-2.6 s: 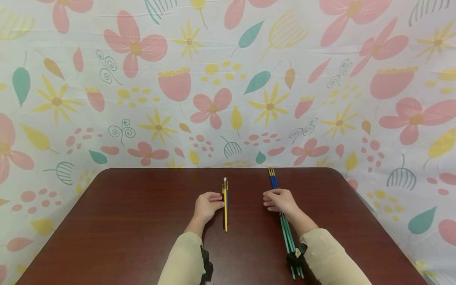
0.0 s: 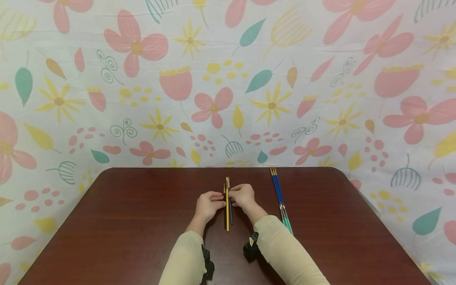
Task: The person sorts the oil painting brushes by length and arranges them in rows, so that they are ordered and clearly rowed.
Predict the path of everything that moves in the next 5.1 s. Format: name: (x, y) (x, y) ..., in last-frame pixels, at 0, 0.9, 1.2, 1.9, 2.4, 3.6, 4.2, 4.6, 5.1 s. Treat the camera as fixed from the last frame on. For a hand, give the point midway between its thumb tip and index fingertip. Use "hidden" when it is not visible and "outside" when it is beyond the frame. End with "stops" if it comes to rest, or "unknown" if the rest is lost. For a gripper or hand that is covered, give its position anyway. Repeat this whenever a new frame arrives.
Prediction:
blue paintbrush: (230, 202) (246, 197) (253, 194) (270, 188) (280, 183) stops
right hand: (237, 192) (252, 187) (260, 184) (277, 179) (288, 176) (289, 178) (290, 178) (286, 178) (272, 181)

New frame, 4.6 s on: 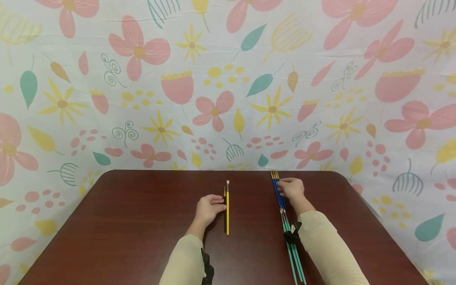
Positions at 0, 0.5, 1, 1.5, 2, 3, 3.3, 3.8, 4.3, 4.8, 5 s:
long yellow paintbrush: (228, 207) (228, 207) (228, 207) (228, 207) (228, 207) (228, 206) (230, 205) (234, 208) (245, 211) (260, 213) (265, 215)
right hand: (286, 181) (273, 184) (253, 189) (238, 192) (237, 192) (234, 192) (237, 192) (240, 193) (250, 195) (266, 198) (270, 199)

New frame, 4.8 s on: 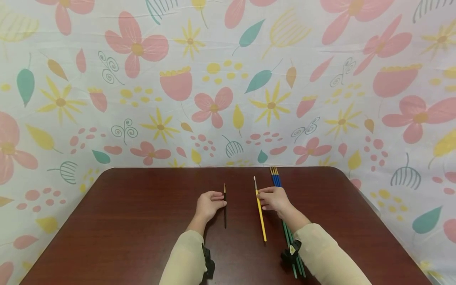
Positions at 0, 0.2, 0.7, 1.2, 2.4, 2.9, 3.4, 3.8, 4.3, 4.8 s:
long yellow paintbrush: (260, 209) (265, 211) (279, 215) (293, 224) (299, 241) stops
thin black paintbrush: (225, 206) (225, 206) (225, 206) (225, 206) (225, 204) (224, 204) (224, 203) (230, 203) (244, 197) (261, 189)
left hand: (232, 198) (232, 198) (232, 198) (232, 198) (233, 197) (232, 195) (232, 195) (237, 194) (250, 188) (266, 183)
right hand: (265, 194) (270, 195) (283, 200) (297, 208) (301, 223) stops

